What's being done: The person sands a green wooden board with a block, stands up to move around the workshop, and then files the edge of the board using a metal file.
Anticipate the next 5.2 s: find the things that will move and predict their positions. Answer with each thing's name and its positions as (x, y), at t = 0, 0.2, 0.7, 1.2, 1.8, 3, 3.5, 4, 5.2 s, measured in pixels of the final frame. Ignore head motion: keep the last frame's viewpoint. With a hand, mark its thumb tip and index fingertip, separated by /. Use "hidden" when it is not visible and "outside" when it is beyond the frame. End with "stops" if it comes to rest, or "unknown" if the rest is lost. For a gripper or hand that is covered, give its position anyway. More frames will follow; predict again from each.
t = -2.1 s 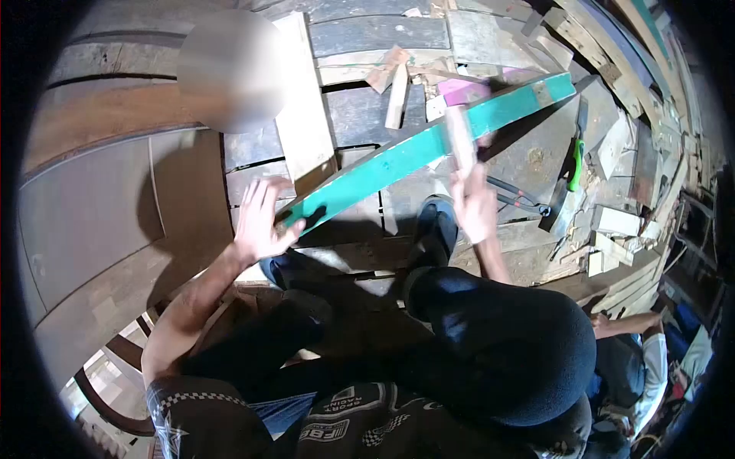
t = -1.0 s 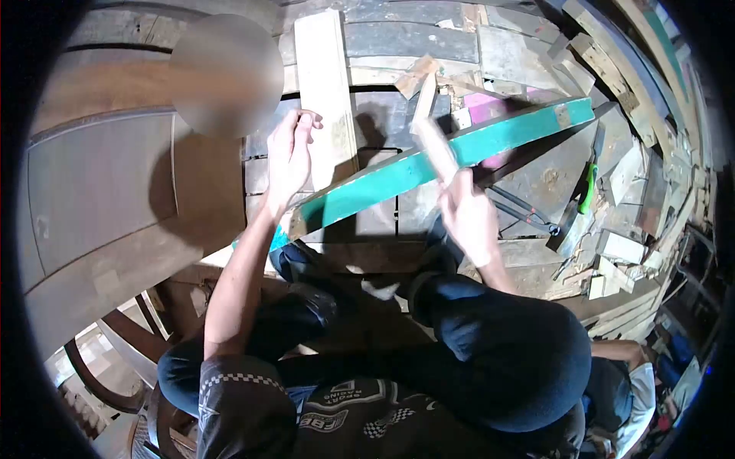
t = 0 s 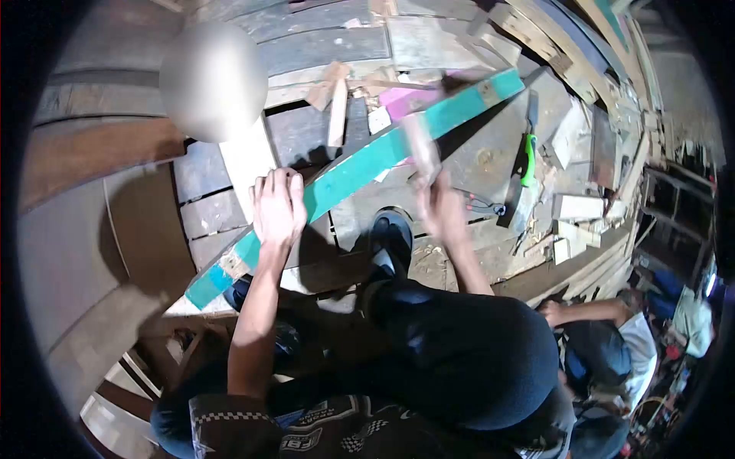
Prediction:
wooden sanding block: (421, 149) (425, 146) (470, 123) (475, 116) (472, 119) (482, 103) (509, 105) (492, 102) (418, 148)
long green wooden board: (355, 172) (362, 169) (372, 162) (373, 161) (367, 164) (366, 165) (359, 167) stops
left hand: (295, 178)/(291, 177) (299, 177)/(292, 177) (323, 191)/(300, 180) (330, 201)/(305, 178) stops
right hand: (417, 186)/(435, 179) (430, 181)/(447, 170) (464, 148)/(481, 148) (477, 138)/(492, 141) (478, 134)/(491, 134) (484, 130)/(501, 133) (504, 125)/(517, 136) (484, 128)/(497, 134) (430, 175)/(450, 165)

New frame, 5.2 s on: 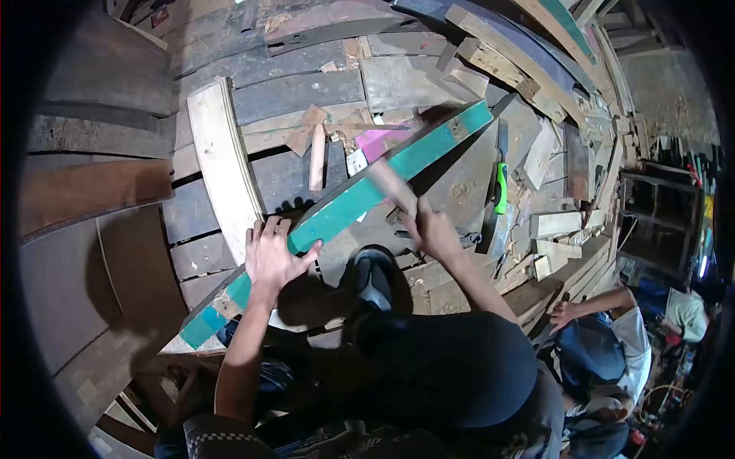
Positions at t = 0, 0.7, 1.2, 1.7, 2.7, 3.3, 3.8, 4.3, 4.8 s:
wooden sanding block: (394, 188) (431, 171) (425, 146) (428, 145) (466, 182) (476, 189) stops
long green wooden board: (340, 212) (338, 212) (338, 212) (341, 213) (325, 225) (330, 223) (338, 217) (346, 211) (346, 212)
left hand: (313, 246)/(287, 225) (316, 247)/(286, 225) (315, 247)/(286, 225) (316, 245)/(284, 221) (305, 235)/(279, 226) (302, 232)/(280, 229) stops
right hand: (407, 213)/(425, 203) (431, 196)/(449, 194) (423, 173)/(441, 174) (427, 173)/(446, 176) (461, 206)/(474, 213) (447, 231)/(468, 211) (409, 304)/(416, 302) (418, 305)/(426, 303) (416, 304)/(425, 302)

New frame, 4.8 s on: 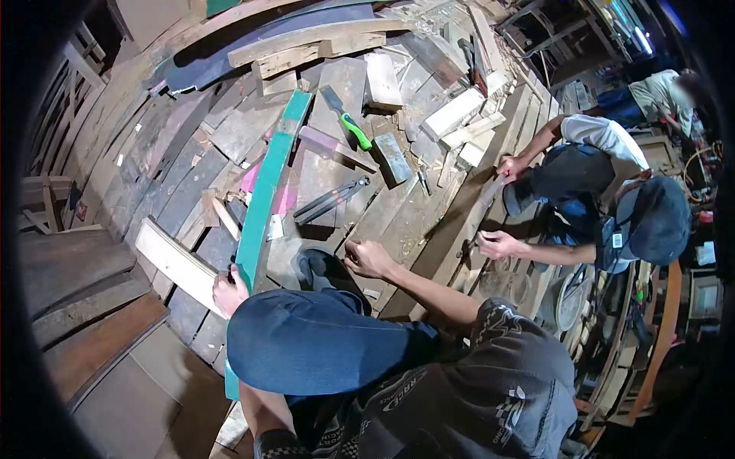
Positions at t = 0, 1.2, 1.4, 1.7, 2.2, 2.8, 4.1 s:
right hand: (346, 260)/(353, 254) (403, 278)/(408, 267) (401, 278)/(409, 268) (402, 280)/(411, 271) (404, 280)/(414, 275) stops

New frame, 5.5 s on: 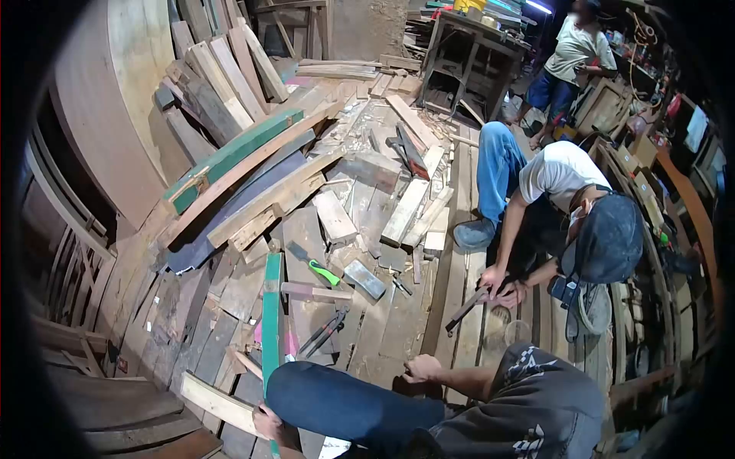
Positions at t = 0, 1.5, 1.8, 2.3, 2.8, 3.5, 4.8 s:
long green wooden board: (271, 350) (272, 377) (271, 382) (270, 380) (278, 395) (275, 394) hidden
right hand: (405, 376)/(413, 370) (402, 376)/(411, 370) (402, 377)/(412, 370) (402, 376)/(412, 370) (393, 373)/(397, 365) (198, 303)/(202, 296) unknown

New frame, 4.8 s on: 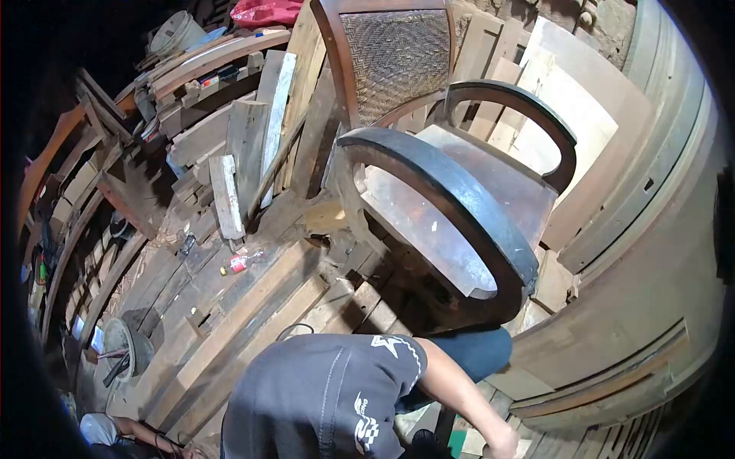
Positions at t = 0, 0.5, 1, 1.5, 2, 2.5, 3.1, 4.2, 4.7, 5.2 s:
long green wooden board: hidden hidden (456, 438) outside stops

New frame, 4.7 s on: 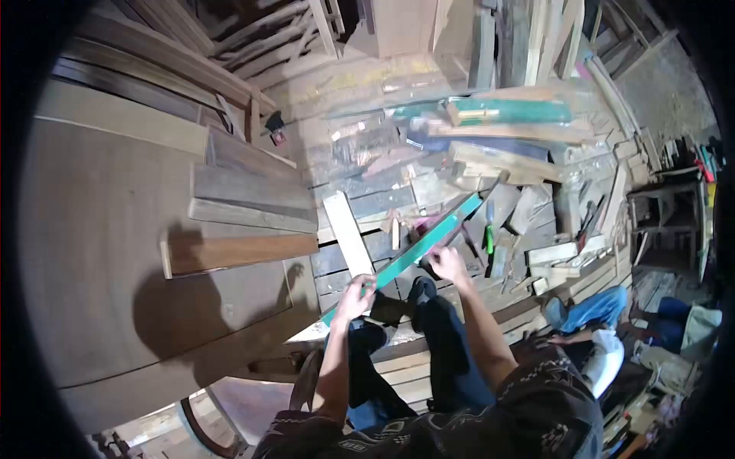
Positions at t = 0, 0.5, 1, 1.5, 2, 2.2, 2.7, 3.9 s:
left hand: (372, 287)/(373, 280) (332, 356)/(337, 353) (353, 301)/(353, 308) (352, 332)/(345, 329) (459, 333)/(446, 328) (465, 348)/(453, 343) (455, 373)/(444, 363) (412, 348)/(400, 343)
right hand: (430, 258)/(433, 257) (520, 363)/(517, 372) (515, 376)/(508, 382) (472, 436)/(463, 434) (362, 455)/(355, 451) (352, 458)/(345, 452) outside/(347, 458) outside

